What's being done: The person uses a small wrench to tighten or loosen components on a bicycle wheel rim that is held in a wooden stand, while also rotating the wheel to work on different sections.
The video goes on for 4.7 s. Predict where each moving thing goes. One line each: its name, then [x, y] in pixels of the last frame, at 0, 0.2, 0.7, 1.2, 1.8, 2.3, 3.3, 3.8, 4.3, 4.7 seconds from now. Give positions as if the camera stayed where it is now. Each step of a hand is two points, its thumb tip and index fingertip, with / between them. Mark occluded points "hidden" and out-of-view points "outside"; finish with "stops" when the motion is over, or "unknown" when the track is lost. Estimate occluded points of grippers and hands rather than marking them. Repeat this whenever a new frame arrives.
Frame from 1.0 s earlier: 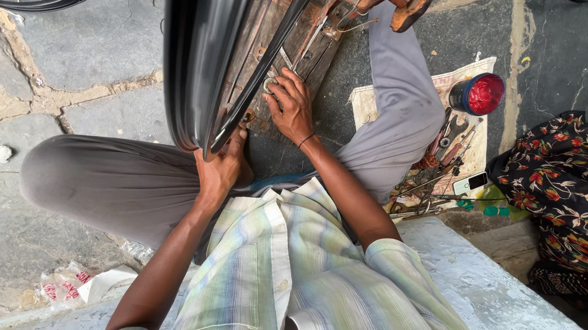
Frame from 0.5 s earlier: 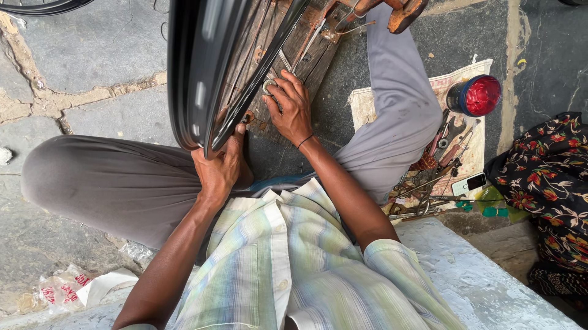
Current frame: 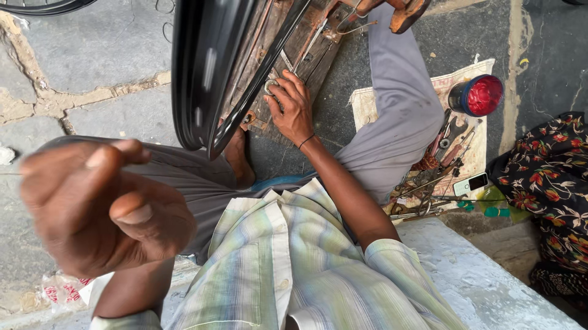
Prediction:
black spoked bicycle wheel: [230, 64] [229, 62] [224, 64] [233, 60] [260, 27] outside outside outside [251, 40] [232, 51]
small round metal spoke wrench: [270, 87] [270, 87] [271, 86] [272, 88] [239, 120] hidden hidden hidden [321, 89] [275, 99]
left hand: [146, 184]/[115, 154] [204, 143]/[125, 87] [230, 136]/[214, 128] [245, 124]/[235, 113] [237, 142]/[214, 118] [255, 132]/[217, 88] [246, 126]/[209, 73] [252, 109]/[213, 33] [168, 123]/[197, 112] [178, 117]/[189, 118]
right hand: [268, 97]/[271, 88] [268, 98]/[271, 88] [269, 97]/[272, 87] [270, 98]/[273, 88] [242, 128]/[244, 106] [241, 119]/[220, 65] [225, 90]/[233, 53] [236, 101]/[246, 54] [320, 91]/[315, 91] [274, 110]/[277, 100]

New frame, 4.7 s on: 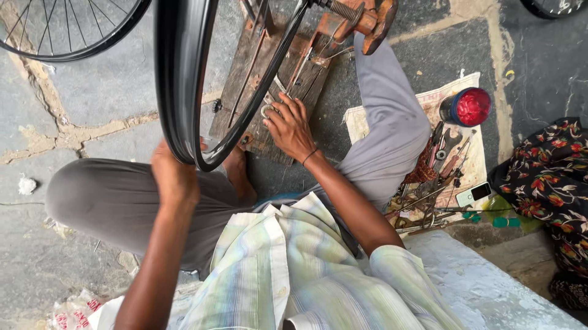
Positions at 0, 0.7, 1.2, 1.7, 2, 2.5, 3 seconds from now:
black spoked bicycle wheel: [221, 69] [210, 76] [215, 73] [218, 75] [218, 72] [222, 73] [225, 67]
small round metal spoke wrench: [266, 111] [264, 102] [264, 103] [264, 104] [262, 106] [263, 104] [246, 128]
left hand: [175, 133]/[185, 134] [238, 140]/[225, 128] [239, 138]/[226, 123] [199, 142]/[153, 111] [217, 140]/[196, 127] [232, 146]/[220, 128] [216, 163]/[192, 144]
right hand: [267, 121]/[268, 112] [264, 112]/[266, 103] [264, 113]/[266, 104] [265, 114]/[266, 105] [264, 114]/[265, 106] [264, 114]/[265, 105] [254, 136]/[255, 121]

